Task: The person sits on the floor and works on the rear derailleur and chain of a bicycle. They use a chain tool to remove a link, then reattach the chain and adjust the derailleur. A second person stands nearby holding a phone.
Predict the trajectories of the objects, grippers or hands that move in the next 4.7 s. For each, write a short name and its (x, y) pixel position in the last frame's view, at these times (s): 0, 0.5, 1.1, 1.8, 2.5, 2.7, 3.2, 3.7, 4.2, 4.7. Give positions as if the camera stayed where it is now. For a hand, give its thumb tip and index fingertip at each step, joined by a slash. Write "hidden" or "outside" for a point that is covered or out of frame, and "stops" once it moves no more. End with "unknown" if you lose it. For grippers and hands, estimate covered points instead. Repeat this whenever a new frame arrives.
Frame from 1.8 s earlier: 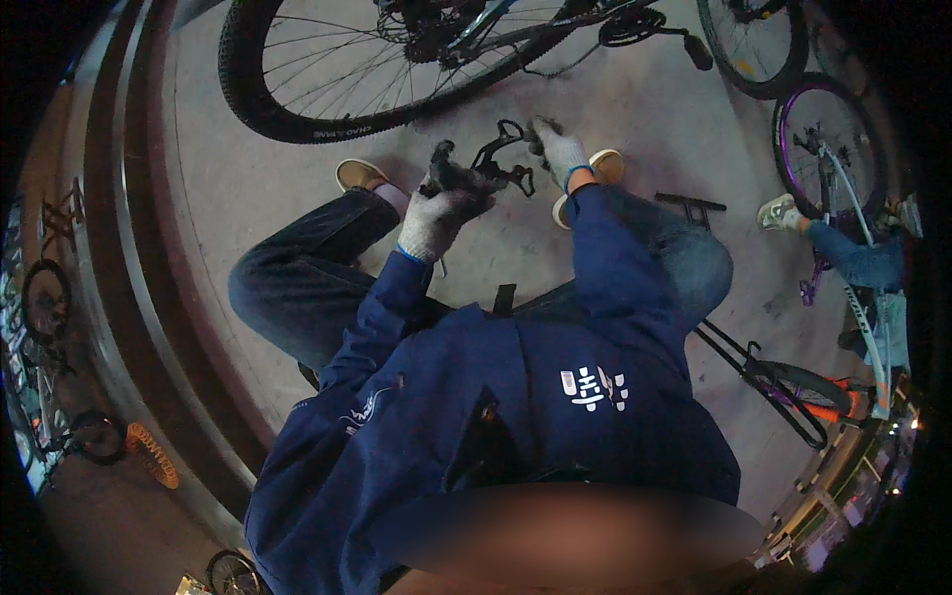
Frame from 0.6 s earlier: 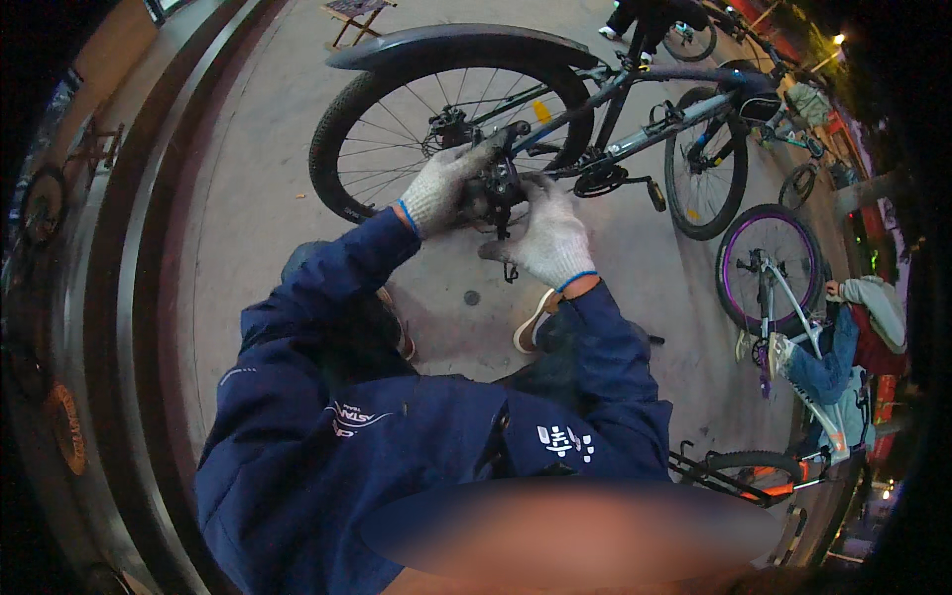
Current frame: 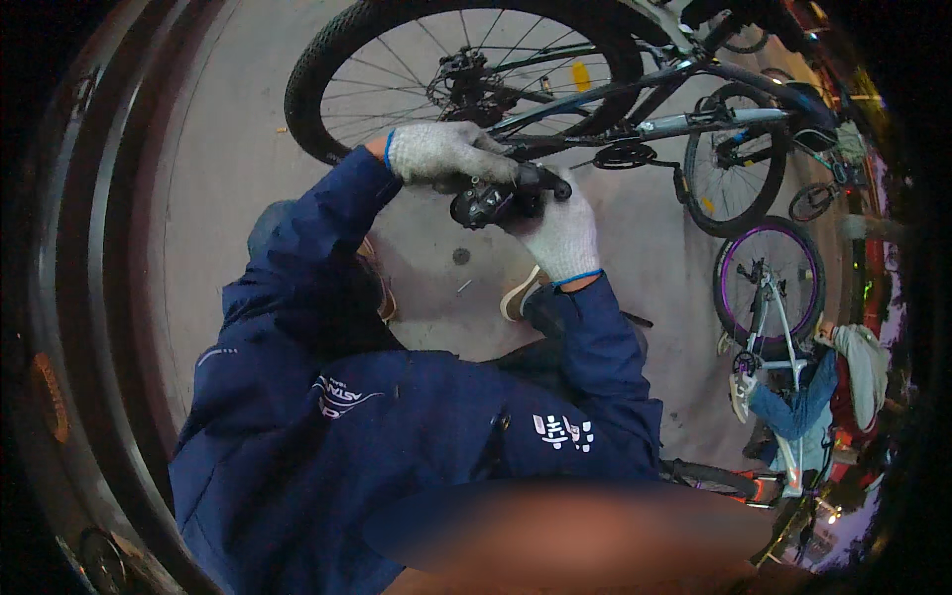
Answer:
black rear derailleur: (503, 193) (544, 158) (559, 115) (578, 140) (568, 94) (561, 91) (566, 93) (564, 97) (558, 106) (562, 124)
left hand: (515, 177)/(497, 190) (507, 182)/(524, 124) (569, 144)/(559, 119) (566, 94)/(571, 109) (544, 47)/(555, 58) (541, 43)/(547, 51) (559, 45)/(561, 53) (551, 49)/(560, 55) (542, 53)/(554, 60) (547, 74)/(558, 80)
right hand: (503, 210)/(525, 181) (531, 176)/(539, 156) (611, 115)/(613, 105) (604, 100)/(597, 91) (616, 99)/(616, 90) (596, 121)/(587, 112) (547, 120)/(541, 118) (549, 122)/(544, 118) (552, 132)/(549, 128) (603, 119)/(597, 117)

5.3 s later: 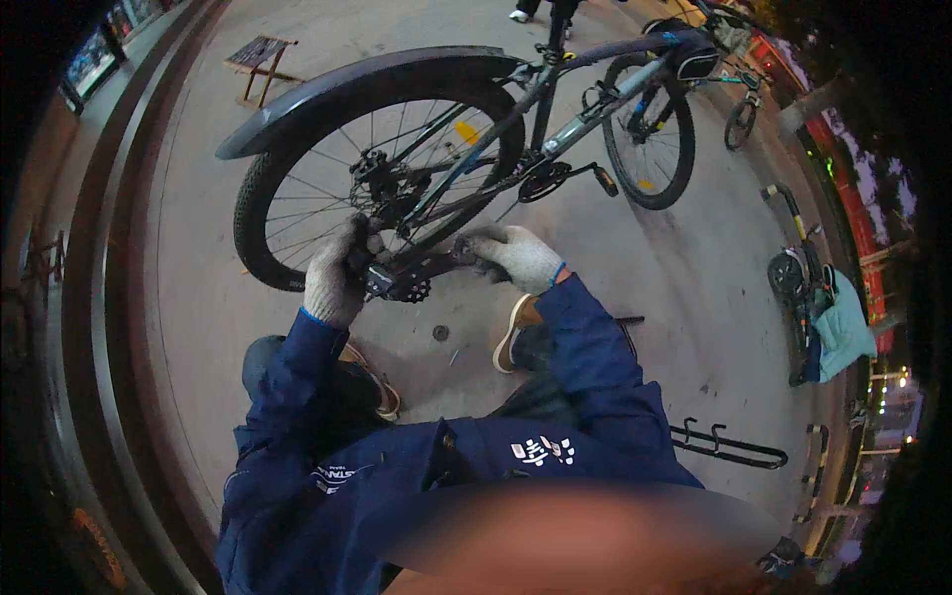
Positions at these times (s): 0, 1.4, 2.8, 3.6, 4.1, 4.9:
black rear derailleur: (396, 278) (391, 273) (422, 288) (441, 246) (422, 251) (419, 251)
left hand: (345, 222)/(370, 221) (328, 241)/(356, 230) (375, 240)/(396, 240) (390, 252)/(397, 235) (400, 264)/(401, 253) (398, 254)/(396, 249)
right hand: (471, 243)/(462, 242) (492, 224)/(476, 220) (473, 230)/(462, 218) (500, 193)/(495, 175) (455, 200)/(453, 190) (454, 219)/(456, 211)

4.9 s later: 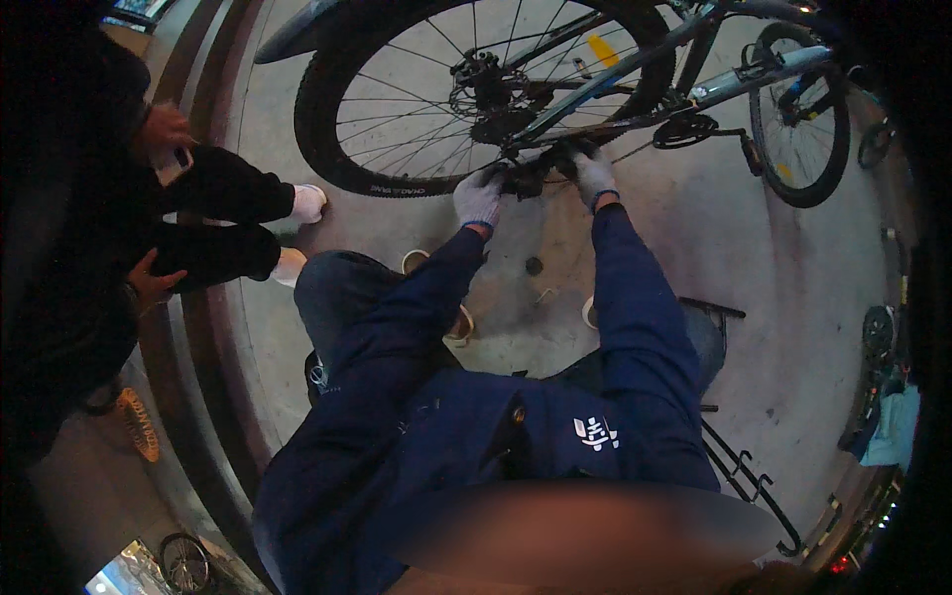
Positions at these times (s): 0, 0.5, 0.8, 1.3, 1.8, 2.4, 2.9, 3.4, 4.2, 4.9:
bicycle chain: (632, 152) (632, 152) (632, 152) (621, 154) (587, 169) (585, 169) (580, 172) (582, 171) (588, 161) (588, 161)
right hand: (571, 149)/(574, 141) (570, 150)/(572, 137) (570, 147)/(567, 136) (576, 151)/(578, 157) (566, 131)/(547, 145) (569, 197)/(562, 191) (570, 186)/(568, 207) (565, 180)/(560, 211) (543, 178)/(533, 179) (559, 187)/(546, 187)

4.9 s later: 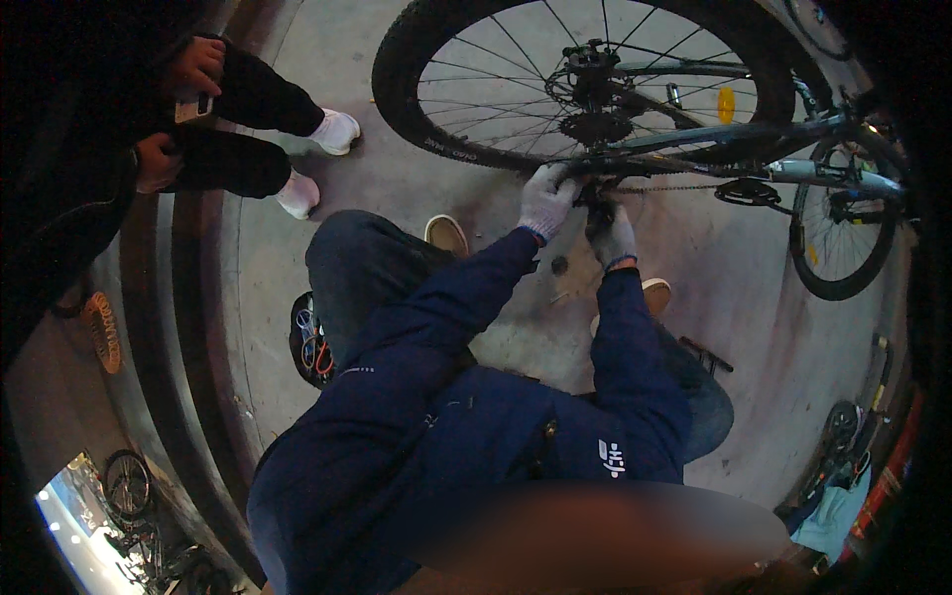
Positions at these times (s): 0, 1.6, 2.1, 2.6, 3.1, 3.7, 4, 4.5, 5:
left hand: (568, 178)/(570, 164) (574, 180)/(573, 164) (566, 181)/(561, 168) (572, 186)/(565, 169) (582, 184)/(575, 168) (582, 187)/(571, 165) (586, 196)/(577, 176) (582, 189)/(574, 171) (579, 189)/(571, 172)
right hand: (611, 197)/(598, 193) (616, 200)/(599, 190) (600, 184)/(585, 183) (600, 187)/(588, 181) (622, 185)/(617, 193) (661, 140)/(669, 117) (667, 158)/(672, 136) (654, 147)/(662, 122) (570, 236)/(579, 227)

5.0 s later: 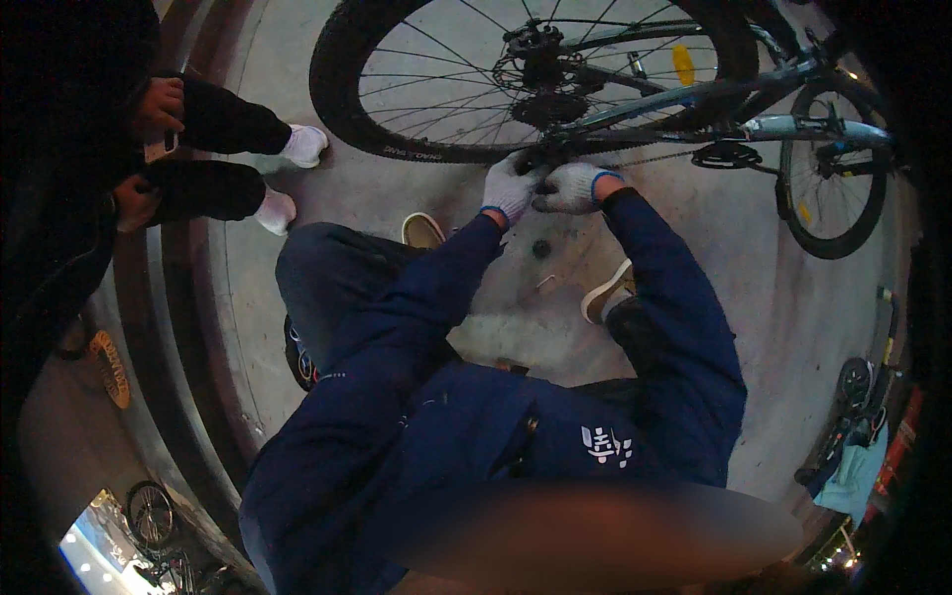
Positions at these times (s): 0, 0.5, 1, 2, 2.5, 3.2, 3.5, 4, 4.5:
black rear derailleur: (544, 167) (551, 164) (548, 165) (552, 168) (546, 191) (574, 219) (574, 220) (572, 224) (572, 228)
left hand: (547, 171)/(538, 155) (551, 174)/(544, 153) (544, 172)/(539, 154) (536, 174)/(534, 157) (536, 192)/(534, 186) (535, 165)/(539, 151) (529, 154)/(535, 138) stops
right hand: (544, 220)/(553, 209) (549, 236)/(554, 218) (551, 198)/(553, 186) (521, 184)/(533, 162) (540, 196)/(560, 176) (557, 227)/(560, 226) (556, 225)/(559, 223) (555, 231)/(560, 228) (559, 231)/(565, 234)

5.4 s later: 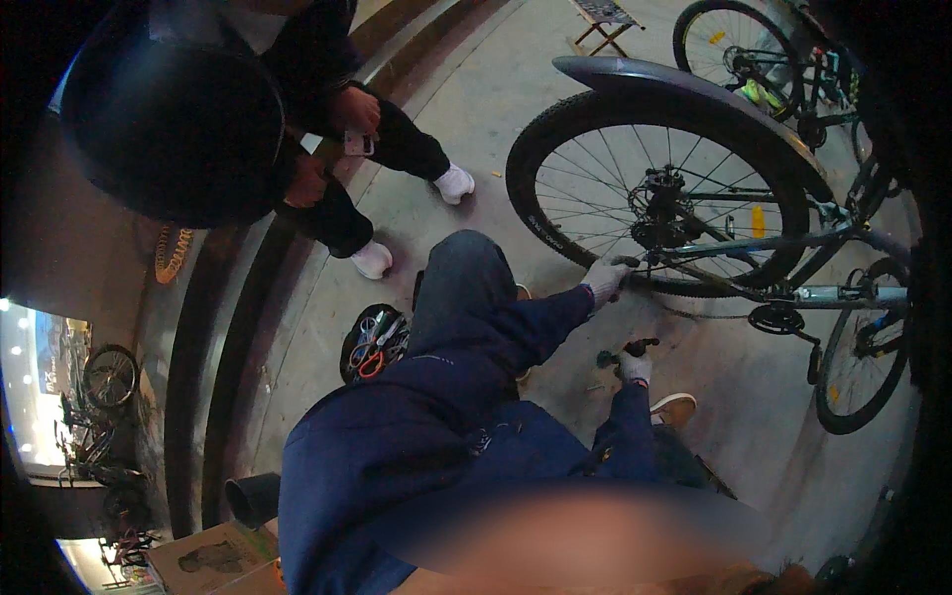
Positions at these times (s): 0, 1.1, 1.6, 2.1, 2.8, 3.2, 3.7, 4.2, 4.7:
black rear derailleur: (634, 350) (632, 348) (632, 350) (632, 351) (623, 320) (611, 331) stops
left hand: (626, 268)/(634, 261) (619, 273)/(622, 274) (624, 266)/(627, 272) (618, 266)/(626, 268) (607, 255)/(608, 251) (630, 280)/(635, 267) stops
right hand: (623, 349)/(624, 353) (621, 350)/(626, 352) (619, 352)/(623, 353) (619, 348)/(626, 352) (608, 328)/(620, 327) (594, 327)/(602, 324) (587, 332)/(598, 326) (594, 340)/(606, 339) (598, 337)/(601, 337)

